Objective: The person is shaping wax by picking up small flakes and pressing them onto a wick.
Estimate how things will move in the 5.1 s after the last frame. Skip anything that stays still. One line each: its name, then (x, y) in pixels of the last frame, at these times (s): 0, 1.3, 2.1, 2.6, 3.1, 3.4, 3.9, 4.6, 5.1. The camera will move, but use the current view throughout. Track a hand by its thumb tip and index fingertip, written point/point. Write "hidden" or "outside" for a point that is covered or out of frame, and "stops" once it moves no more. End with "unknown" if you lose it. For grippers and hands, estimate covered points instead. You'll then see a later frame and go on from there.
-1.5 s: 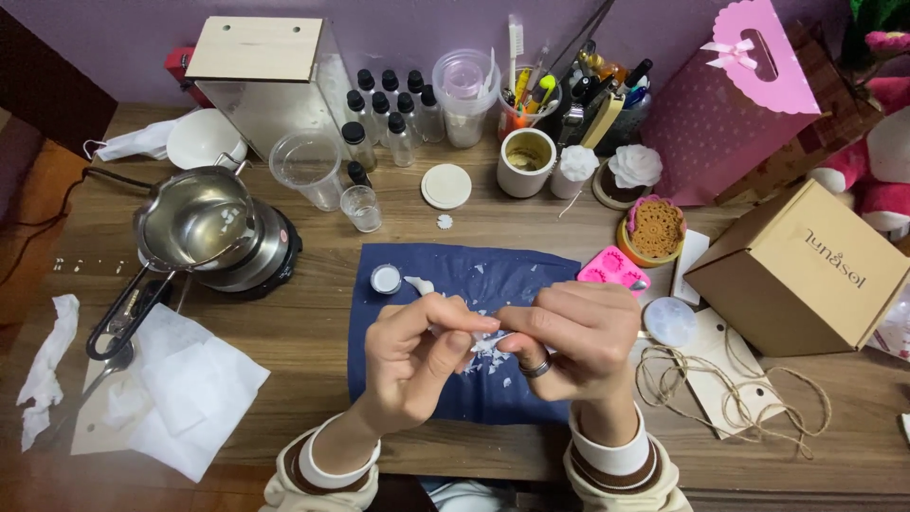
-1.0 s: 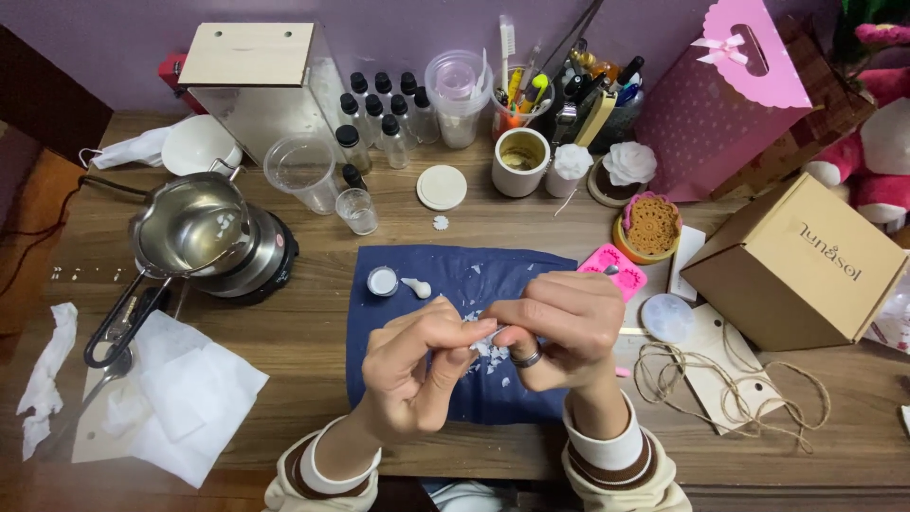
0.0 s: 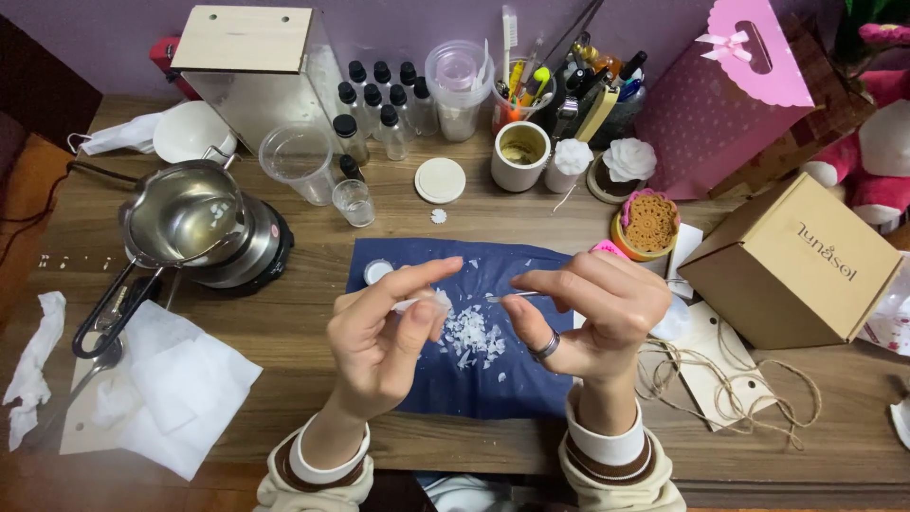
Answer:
thin white wax piece: (424, 303) (484, 368) (478, 347) (479, 346) (488, 361) (487, 351) (442, 328) (490, 349) (487, 349)
small metal sculpting spoon: (509, 296) (504, 355) (517, 331) (503, 346) (505, 351) (507, 340) (506, 329) (507, 342) (504, 339)
left hand: (428, 303)/(456, 266) (474, 361)/(487, 358) (484, 354)/(515, 320) (463, 346)/(473, 340) (469, 362)/(487, 359) (478, 351)/(492, 347) (452, 333)/(462, 283) (471, 354)/(486, 346) (476, 358)/(486, 344)
right hand: (503, 295)/(515, 291) (500, 360)/(488, 341) (528, 330)/(514, 308) (500, 349)/(492, 329) (502, 355)/(490, 331) (508, 343)/(495, 321) (506, 332)/(493, 316) (505, 346)/(495, 324) (505, 342)/(492, 318)

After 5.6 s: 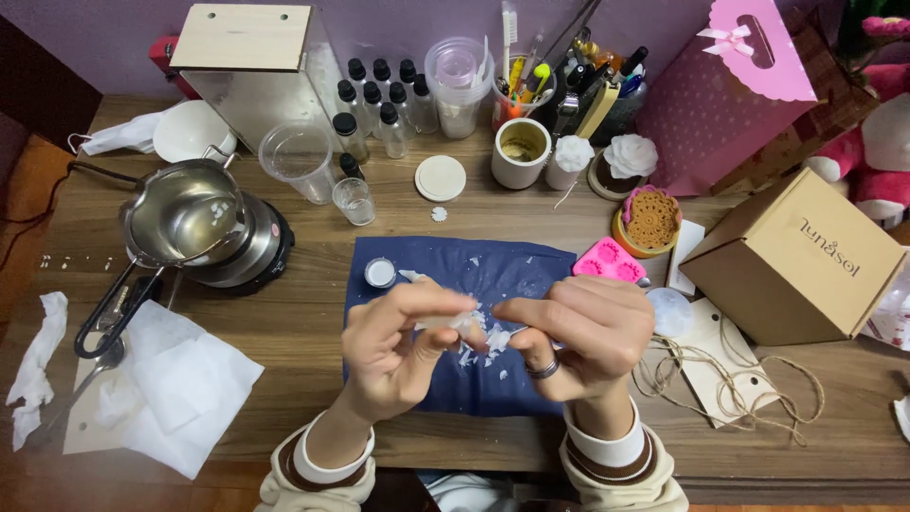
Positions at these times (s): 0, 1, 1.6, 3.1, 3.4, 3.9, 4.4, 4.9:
thin white wax piece: (452, 324) (489, 345) (449, 330) (474, 307) (468, 305) (469, 337) (464, 309) (449, 316)
small metal sculpting spoon: (512, 331) (508, 334) (512, 313) (492, 309) (492, 311) (497, 322) (495, 314) (500, 320)
left hand: (449, 332)/(470, 305) (472, 350)/(487, 335) (453, 328)/(473, 280) (485, 308)/(493, 287) (480, 311)/(481, 283) (479, 317)/(491, 307) (472, 301)/(499, 287) (462, 309)/(485, 292)
right hand: (516, 335)/(498, 313) (508, 334)/(495, 317) (511, 310)/(504, 283) (505, 305)/(496, 310) (505, 306)/(502, 301) (513, 314)/(504, 309) (506, 313)/(489, 311) (513, 320)/(500, 315)

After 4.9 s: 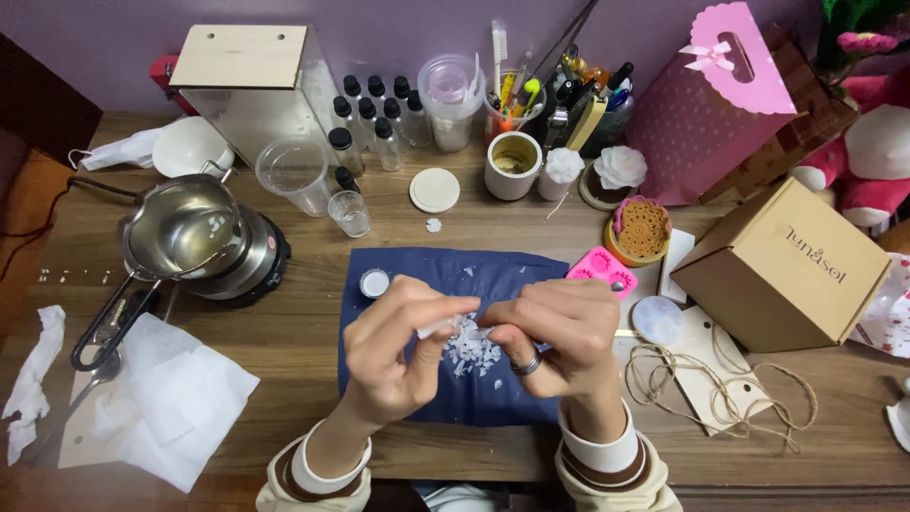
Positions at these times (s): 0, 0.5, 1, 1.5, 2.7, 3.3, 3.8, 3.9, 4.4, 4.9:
thin white wax piece: (435, 327) (451, 350) (451, 355) (451, 337) (442, 311) (432, 301) (433, 305) (436, 303) (442, 293) (451, 298)
small metal sculpting spoon: (485, 330) (484, 335) (477, 334) (482, 324) (474, 301) (497, 301) (495, 310) (490, 301) (482, 305) (476, 310)
left hand: (447, 320)/(470, 303) (454, 355)/(474, 322) (465, 349)/(474, 317) (471, 338)/(483, 313) (440, 318)/(477, 285) (447, 300)/(461, 288) (442, 307)/(462, 287) (444, 318)/(461, 288) (449, 301)/(449, 272) (453, 305)/(446, 282)
right hand: (496, 330)/(486, 325) (491, 337)/(490, 326) (486, 332)/(477, 323) (493, 322)/(476, 313) (476, 305)/(475, 291) (478, 310)/(509, 296) (474, 318)/(505, 306) (474, 304)/(496, 299) (486, 300)/(470, 270) (479, 311)/(454, 283)

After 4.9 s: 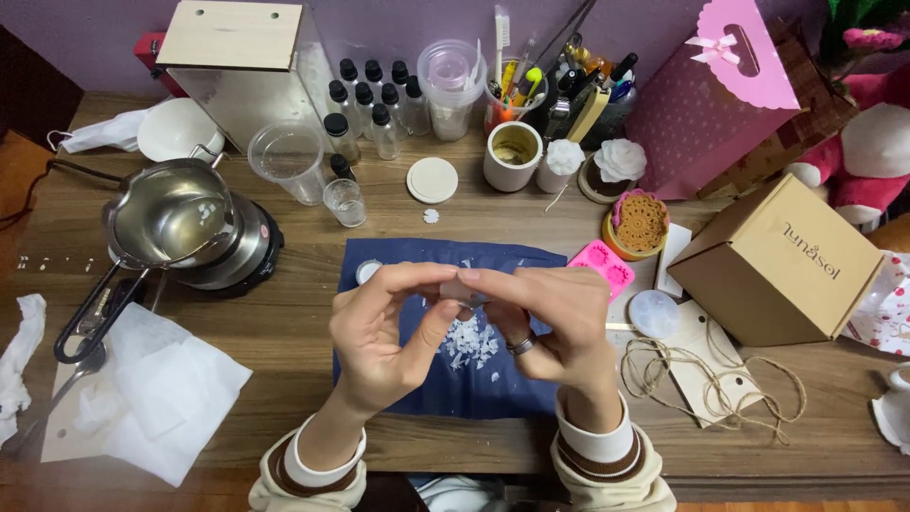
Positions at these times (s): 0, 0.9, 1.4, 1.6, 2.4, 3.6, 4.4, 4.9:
thin white wax piece: (456, 290) (452, 298) (463, 304) (471, 303) (480, 331) (434, 294) (458, 321) (471, 320)
small metal sculpting spoon: (482, 303) (470, 310) (474, 314) (480, 316) (506, 324) hidden (471, 331) (483, 306)
left hand: (458, 298)/(451, 274) (453, 310)/(446, 292) (467, 318)/(456, 297) (474, 311)/(457, 292) (462, 339)/(466, 330) (433, 289)/(443, 291) (462, 335)/(457, 316) (485, 324)/(487, 308)
right hand: (485, 304)/(460, 275) (514, 317)/(458, 285) (522, 325)/(471, 289) (521, 307)/(474, 287) (515, 327)/(493, 328) (502, 292)/(467, 280) (486, 325)/(458, 317) (494, 317)/(476, 321)

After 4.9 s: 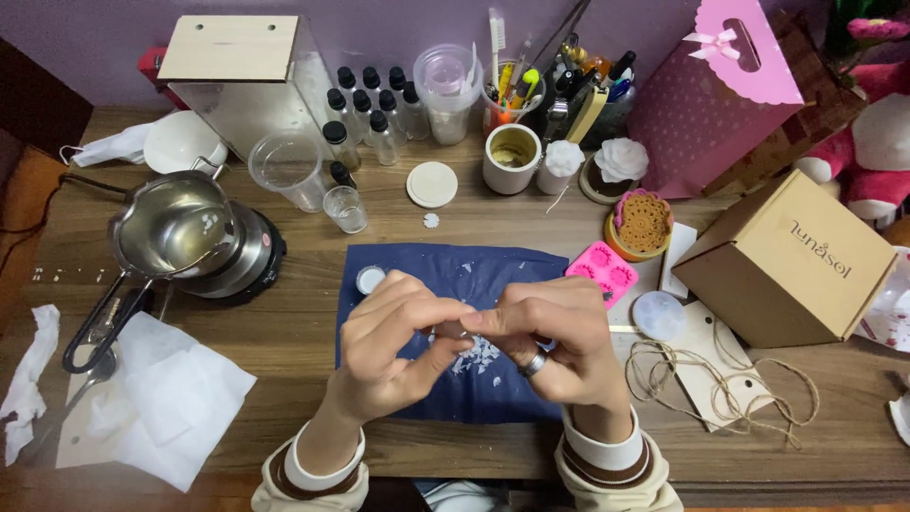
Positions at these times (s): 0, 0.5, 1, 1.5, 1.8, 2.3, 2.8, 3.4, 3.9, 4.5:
thin white wax piece: (458, 329) (446, 309) (445, 308) (466, 329) (467, 318) (466, 305) (472, 307) (443, 274) (443, 293) (468, 311)
small metal sculpting spoon: (470, 314) (482, 292) hidden hidden hidden hidden hidden hidden (464, 309) (476, 312)
left hand: (472, 332)/(475, 316) (438, 309)/(473, 310) (443, 309)/(456, 315) (449, 325)/(473, 331) (447, 323)/(464, 335) (451, 296)/(464, 320) (474, 311)/(470, 323) (431, 278)/(457, 275) (439, 294)/(462, 284) (451, 323)/(471, 299)
right hand: (481, 325)/(463, 329) (501, 299)/(477, 288) (486, 303)/(465, 288) (460, 334)/(460, 320) (471, 313)/(461, 311) (485, 296)/(461, 297) (462, 310)/(472, 307) (476, 283)/(475, 265) (477, 307)/(467, 319) (483, 313)/(485, 337)

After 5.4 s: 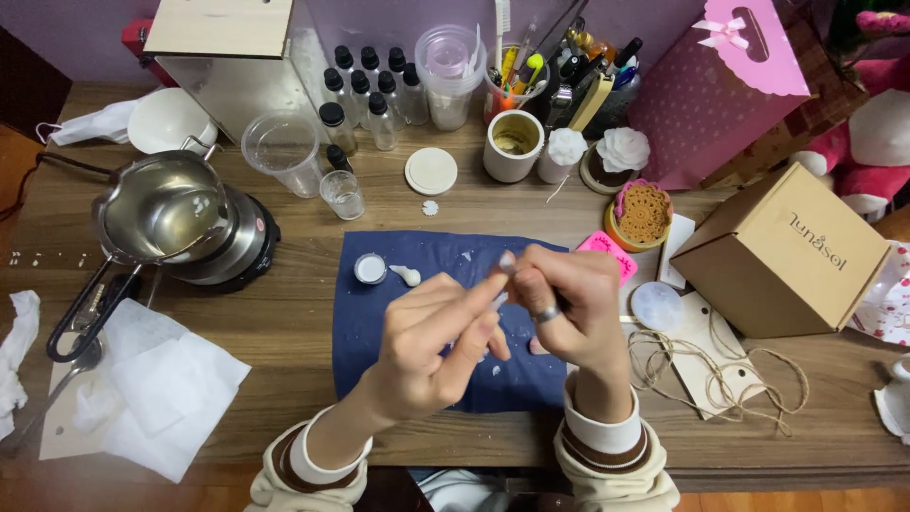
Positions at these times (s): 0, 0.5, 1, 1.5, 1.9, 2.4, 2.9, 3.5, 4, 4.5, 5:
thin white wax piece: (499, 299) (458, 284) (478, 295) (484, 299) (485, 295) (461, 291) (435, 277) (446, 287) (436, 287) (464, 332) (465, 317)
small metal sculpting spoon: (491, 295) (490, 297) (487, 298) (491, 297) (492, 293) (531, 269) (463, 292) (460, 294) (472, 308) (473, 340) (489, 326)
left hand: (490, 313)/(512, 276) (459, 298)/(489, 250) (476, 302)/(503, 266) (475, 311)/(491, 270) (476, 310)/(483, 268) (457, 311)/(473, 263) (440, 287)/(437, 225) (433, 290)/(467, 300) (421, 297)/(448, 246) (444, 324)/(437, 325) (437, 314)/(444, 313)
right hand: (518, 266)/(517, 312) (495, 289)/(517, 317) (494, 292)/(487, 308) (505, 283)/(500, 299) (504, 286)/(490, 299) (537, 265)/(531, 282) (474, 290)/(467, 280) (464, 291)/(444, 264) (467, 311)/(447, 277) (481, 335)/(463, 314) (497, 324)/(479, 300)

